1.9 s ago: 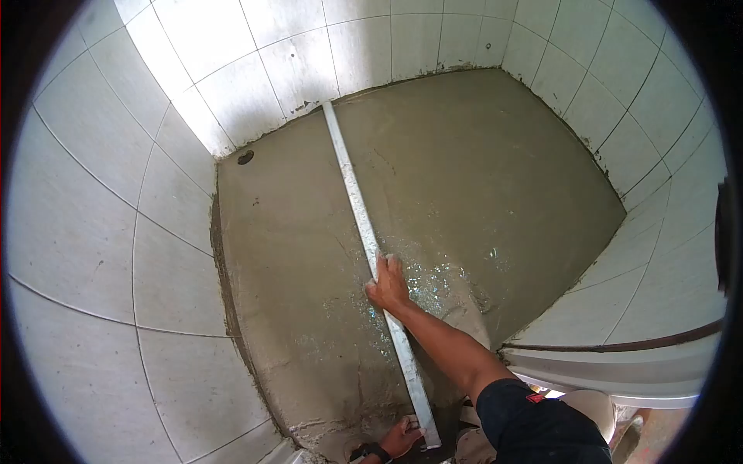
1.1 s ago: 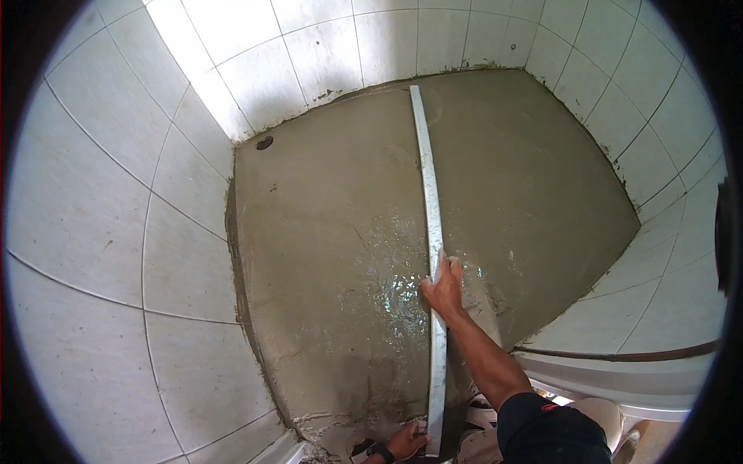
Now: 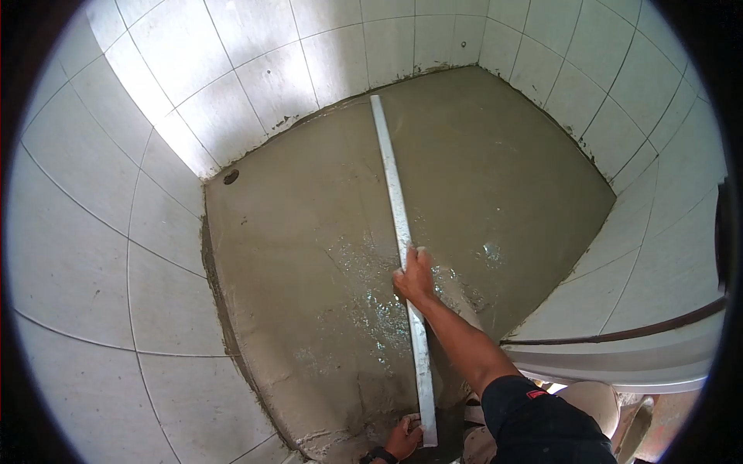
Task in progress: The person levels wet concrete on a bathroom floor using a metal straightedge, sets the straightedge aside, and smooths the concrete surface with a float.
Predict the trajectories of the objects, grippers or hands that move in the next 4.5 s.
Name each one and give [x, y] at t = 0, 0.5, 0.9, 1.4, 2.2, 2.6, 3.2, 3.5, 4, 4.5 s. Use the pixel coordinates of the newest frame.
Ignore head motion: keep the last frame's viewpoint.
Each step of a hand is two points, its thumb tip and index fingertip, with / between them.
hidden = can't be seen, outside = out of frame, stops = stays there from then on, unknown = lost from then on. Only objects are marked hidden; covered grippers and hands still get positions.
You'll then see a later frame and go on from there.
long metal straightedge: [406, 253] [401, 247] [376, 256] [366, 260] [397, 257] [391, 244] [409, 248] [412, 259] [392, 232] [372, 230]
left hand: [422, 426]/[418, 418] [406, 433]/[405, 421] [415, 437]/[409, 427] [421, 437]/[417, 431] [420, 441]/[417, 431] [421, 419]/[411, 413] [418, 425]/[413, 419] [414, 442]/[415, 436] [403, 420]/[384, 406] [371, 415]/[352, 406]
right hand: [398, 273]/[410, 245] [392, 270]/[406, 241] [372, 280]/[381, 254] [365, 287]/[370, 258] [393, 285]/[403, 256] [385, 257]/[396, 231] [402, 266]/[412, 240] [404, 284]/[418, 257] [381, 239]/[391, 218] [360, 239]/[372, 218]

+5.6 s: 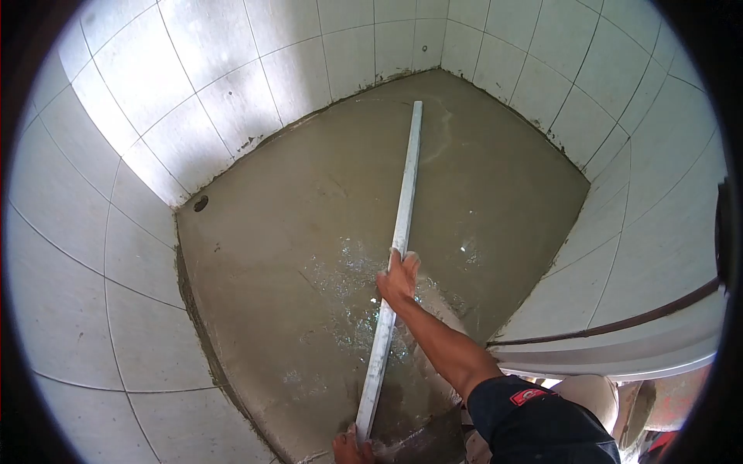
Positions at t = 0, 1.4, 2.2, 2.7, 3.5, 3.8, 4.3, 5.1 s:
long metal straightedge: [399, 253] [403, 244] [365, 229] [374, 226] [410, 232] [421, 229] [435, 208] [421, 225]
left hand: [366, 437]/[353, 425] [363, 435]/[351, 427] [357, 402]/[343, 396] [365, 397]/[345, 379] [412, 403]/[390, 384] [411, 415]/[403, 394] [351, 426]/[338, 415] [319, 401]/[306, 389]
right hand: [384, 274]/[396, 251] [391, 262]/[402, 244] [358, 229]/[365, 213] [366, 217]/[377, 201] [399, 252]/[423, 237] [411, 242]/[431, 227] [425, 205]/[439, 194] [413, 235]/[429, 218]

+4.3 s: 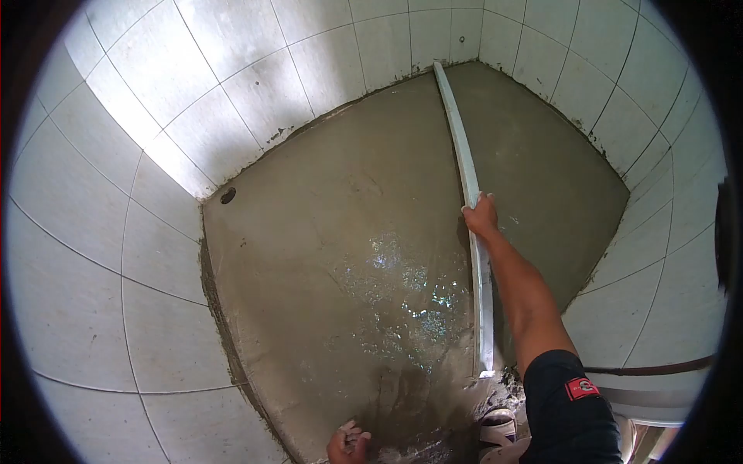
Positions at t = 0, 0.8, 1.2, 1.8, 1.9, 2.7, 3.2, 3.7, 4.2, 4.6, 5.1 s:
long metal straightedge: [475, 211] [459, 228] [448, 239] [425, 267] [421, 271] [452, 268] [480, 245] [481, 196] [480, 187] [470, 199] [462, 216]
left hand: [369, 436]/[357, 423] [340, 408]/[327, 395] [338, 424]/[325, 412] [356, 434]/[341, 421] [367, 429]/[352, 415] [458, 389]/[433, 357] [484, 347]/[460, 313] [430, 368]/[410, 346] [405, 375]/[388, 357] [410, 380]/[393, 362] [418, 395]/[402, 376]
right hand: [465, 208]/[480, 196] [450, 239]/[468, 222] [440, 249]/[458, 229] [420, 292]/[437, 268] [416, 307]/[437, 280] [465, 373]/[473, 360] [442, 408]/[467, 382] [468, 297]/[485, 275] [463, 279]/[484, 257] [453, 298]/[476, 274] [447, 329]/[470, 303]

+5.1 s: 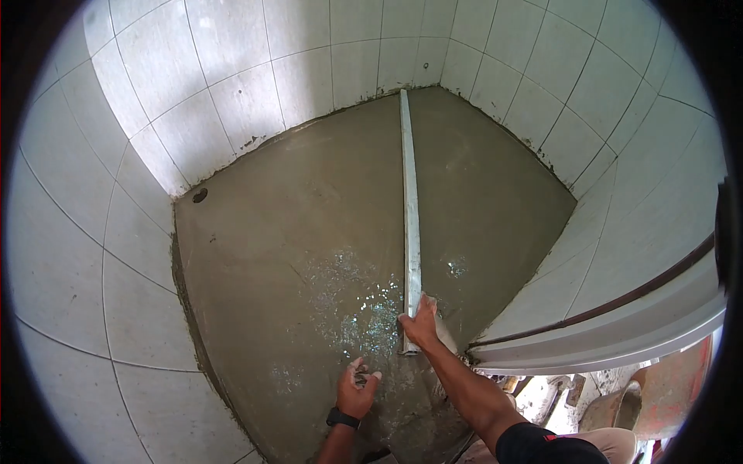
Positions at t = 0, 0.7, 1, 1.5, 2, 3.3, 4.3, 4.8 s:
long metal straightedge: [412, 217] [402, 231] [398, 237] [393, 246] [381, 259] [320, 286] [308, 297] [346, 278]
left hand: [377, 376]/[360, 359] [383, 378]/[367, 361] [384, 378]/[368, 362] [390, 376]/[373, 360] [392, 369]/[376, 354] [376, 365]/[346, 350] [367, 369]/[338, 355] [390, 355]/[365, 339]
right hand: [400, 317]/[421, 295] [398, 343]/[414, 320] [398, 354]/[414, 330] [401, 369]/[416, 346] [400, 392]/[414, 365] [402, 438]/[411, 412] [402, 441]/[409, 412] [410, 431]/[421, 404]

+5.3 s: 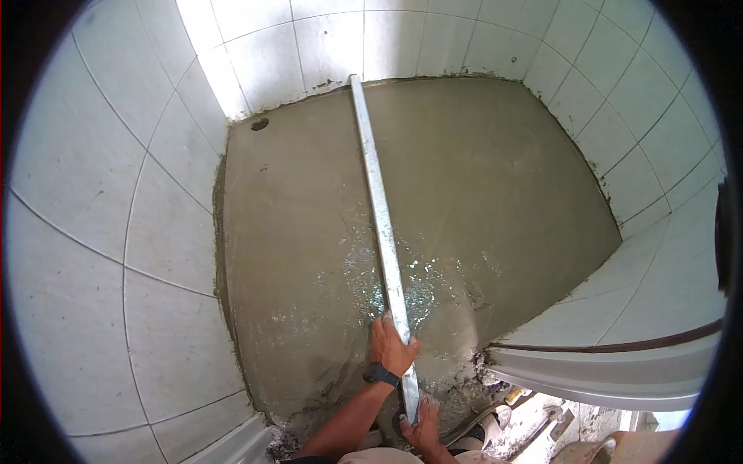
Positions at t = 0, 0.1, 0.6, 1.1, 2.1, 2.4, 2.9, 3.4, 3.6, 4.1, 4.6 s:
long metal straightedge: [387, 241] [371, 244] [421, 243] [391, 241] [355, 251] [360, 249] [367, 241] [369, 245] [356, 249] [362, 237] [375, 246]
left hand: [411, 339]/[388, 314] [401, 341]/[378, 319] [430, 320]/[414, 297] [411, 323]/[391, 302] [387, 345]/[363, 323] [390, 341]/[366, 318] [392, 325]/[365, 300] [396, 320]/[370, 295] [384, 322]/[358, 299] [393, 320]/[365, 294] [397, 323]/[375, 297]
right hand: [401, 420]/[420, 395] [398, 423]/[416, 399] [405, 403]/[428, 384] [398, 407]/[420, 384] [390, 423]/[403, 401] [392, 421]/[410, 399] [394, 421]/[412, 397] [393, 416]/[412, 393] [390, 419]/[409, 396] [395, 419]/[412, 396] [395, 419]/[415, 397]

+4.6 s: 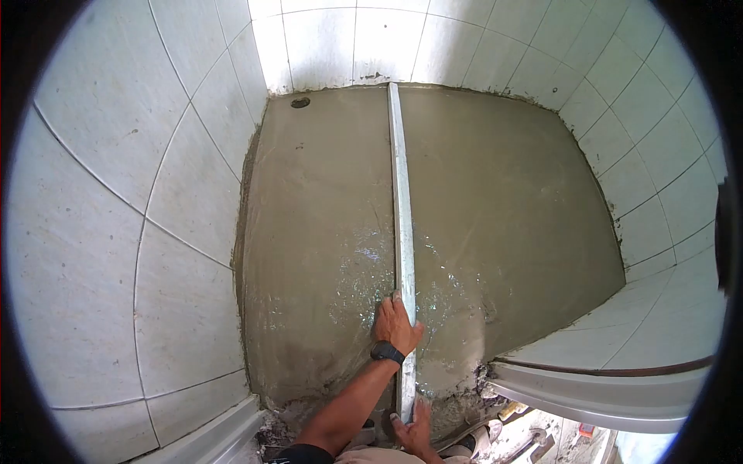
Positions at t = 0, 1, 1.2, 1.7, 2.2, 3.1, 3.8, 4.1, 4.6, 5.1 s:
long metal straightedge: [405, 245] [368, 247] [384, 246] [379, 244] [399, 245] [413, 243] [447, 242] [462, 240] [470, 244] [460, 238]
left hand: [414, 324]/[397, 295] [392, 324]/[368, 300] [404, 326]/[381, 300] [401, 326]/[378, 300] [413, 322]/[393, 295] [424, 321]/[406, 293] [451, 308]/[436, 278] [464, 302]/[449, 272] [468, 309]/[456, 278] [461, 297]/[447, 267]
right hand: [393, 419]/[416, 400] [390, 422]/[408, 396] [393, 422]/[415, 395] [392, 421]/[412, 394] [399, 419]/[418, 395] [402, 418]/[425, 393] [422, 401]/[444, 380] [428, 393]/[449, 373] [425, 402]/[449, 382] [427, 391]/[449, 373]

